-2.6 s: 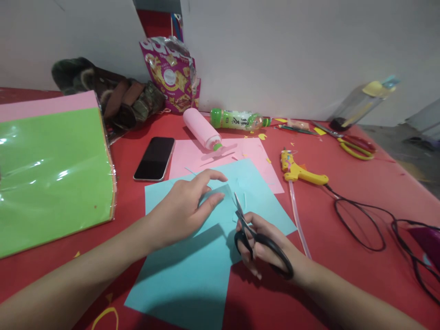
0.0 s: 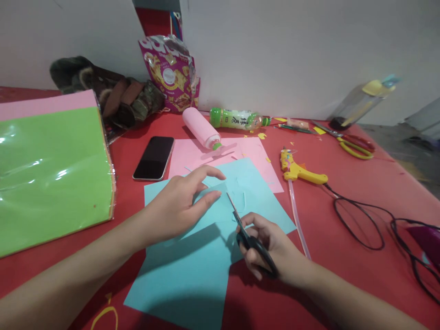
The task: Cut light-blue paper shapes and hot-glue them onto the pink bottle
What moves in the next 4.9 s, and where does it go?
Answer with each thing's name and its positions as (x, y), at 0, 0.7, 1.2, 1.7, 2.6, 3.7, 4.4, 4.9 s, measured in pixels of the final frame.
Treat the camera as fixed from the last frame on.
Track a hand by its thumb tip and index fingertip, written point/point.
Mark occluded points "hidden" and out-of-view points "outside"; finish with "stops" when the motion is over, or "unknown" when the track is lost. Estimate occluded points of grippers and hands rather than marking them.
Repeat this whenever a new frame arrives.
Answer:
black-handled scissors: (243, 232) (244, 231) (246, 231) (246, 230) (246, 229) (245, 229) (245, 228) (258, 213)
rounded light-blue paper strip: (215, 210) (216, 213) (217, 224) stops
left hand: (218, 191)/(222, 182) (220, 194)/(223, 180) (226, 204)/(231, 189) stops
right hand: (248, 256)/(241, 233) (256, 249)/(242, 237) (256, 248)/(242, 235) (257, 245)/(243, 233) (254, 245)/(243, 230) (252, 247)/(242, 230) (250, 249)/(242, 229) (257, 219)/(247, 211)

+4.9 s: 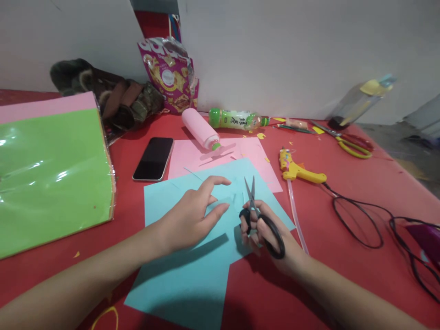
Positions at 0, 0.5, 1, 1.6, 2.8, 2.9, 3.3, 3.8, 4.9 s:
black-handled scissors: (254, 211) (254, 197) (269, 223) stops
rounded light-blue paper strip: (217, 223) (217, 222) (237, 214) (234, 207) (247, 181) (243, 182) (244, 177) (249, 172) (243, 180)
L-shaped light-blue paper piece: hidden hidden hidden hidden (216, 206) (216, 206) (216, 202) (211, 194) (210, 180)
left hand: (225, 203)/(229, 187) (226, 205)/(229, 189) (234, 227)/(240, 202) (224, 205)/(223, 197) (209, 201)/(202, 190) (209, 218)/(202, 202) (203, 215)/(200, 204) (191, 181)/(204, 170) (194, 166)/(199, 163)
right hand: (255, 218)/(245, 210) (256, 205)/(257, 190) (249, 216)/(245, 207) (256, 207)/(254, 207) (272, 195)/(267, 192) (272, 197)/(260, 199) (258, 203)/(249, 192) (260, 203)/(254, 188) (268, 213)/(261, 205)

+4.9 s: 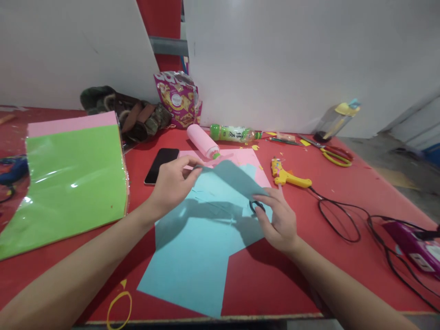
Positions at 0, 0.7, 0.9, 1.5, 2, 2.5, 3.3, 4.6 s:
black-handled scissors: (256, 205) (256, 205) (256, 205) (256, 205) (256, 205) (256, 205) hidden (257, 194)
rounded light-blue paper strip: (239, 180) (232, 193) (235, 192) (232, 196) (232, 197) (232, 197) (232, 197) (220, 184)
L-shaped light-blue paper piece: (213, 180) (219, 182) (222, 178) (221, 184) (221, 185) (222, 185) (223, 186) (217, 177)
left hand: (201, 169)/(204, 167) (211, 177)/(211, 175) (213, 175)/(213, 173) (234, 196)/(239, 204) (234, 197)/(235, 208) (235, 197)/(229, 211) (230, 193)/(234, 206) (219, 183)/(224, 198)
right hand: (259, 205)/(253, 198) (256, 200)/(250, 209) (258, 198)/(253, 207) (253, 202)/(250, 211) (254, 201)/(251, 210) (253, 202)/(252, 211) (250, 197)/(249, 188) (263, 201)/(258, 197)

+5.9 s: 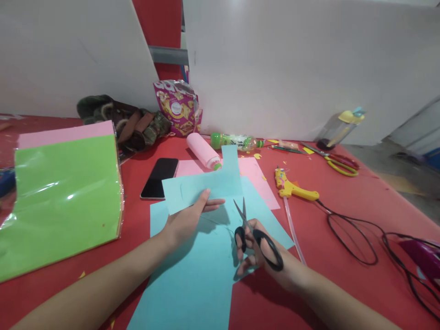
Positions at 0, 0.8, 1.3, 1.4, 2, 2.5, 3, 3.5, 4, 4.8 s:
rounded light-blue paper strip: (210, 189) (218, 196) (218, 197) (218, 197) (216, 196) (215, 196) (215, 196) (215, 197) (215, 198) (220, 202)
L-shaped light-blue paper piece: (206, 182) (212, 189) (212, 190) (212, 190) (210, 188) (210, 189) (209, 189) (209, 190) (209, 190) (214, 195)
left hand: (210, 190)/(220, 203) (220, 198)/(230, 215) (220, 199)/(229, 215) (220, 199)/(230, 215) (218, 197)/(228, 214) (216, 198)/(229, 214) (216, 200)/(228, 215) (215, 200)/(226, 214) (216, 202)/(226, 216) (223, 202)/(233, 222)
right hand: (262, 238)/(249, 237) (259, 242)/(251, 235) (260, 240)/(252, 234) (259, 239)/(252, 235) (257, 238)/(255, 237) (257, 238)/(256, 237) (254, 238)/(256, 239) (252, 237)/(257, 237) (250, 238)/(258, 236) (265, 235)/(258, 235)

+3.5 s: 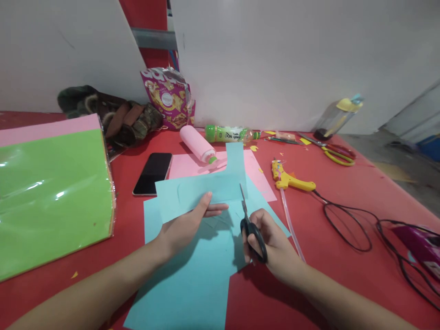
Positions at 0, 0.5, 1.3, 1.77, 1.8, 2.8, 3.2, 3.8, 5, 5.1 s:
black-handled scissors: (247, 220) (247, 221) (251, 220) (254, 219) (254, 219) (254, 219) (254, 218) (253, 218) (243, 230) (241, 231)
rounded light-blue paper strip: (210, 191) (210, 191) (215, 195) (216, 199) (216, 199) (217, 200) (217, 201) (216, 200) (199, 197) (199, 199)
L-shaped light-blue paper piece: (203, 183) (204, 184) (209, 189) (211, 191) (211, 191) (211, 192) (211, 192) (210, 191) (188, 182) (188, 183)
left hand: (209, 194)/(222, 208) (210, 195)/(222, 209) (217, 196)/(229, 215) (220, 201)/(230, 221) (220, 201)/(230, 221) (216, 204)/(230, 221) (217, 203)/(230, 222) (214, 207)/(226, 221) (197, 203)/(189, 215) (194, 205)/(188, 215)
right hand: (247, 230)/(254, 230) (246, 231)/(254, 229) (260, 228)/(254, 228) (262, 227)/(254, 226) (262, 227)/(254, 226) (257, 225)/(254, 226) (255, 226)/(255, 227) (254, 225)/(257, 228) (258, 242)/(250, 238) (258, 246)/(249, 241)

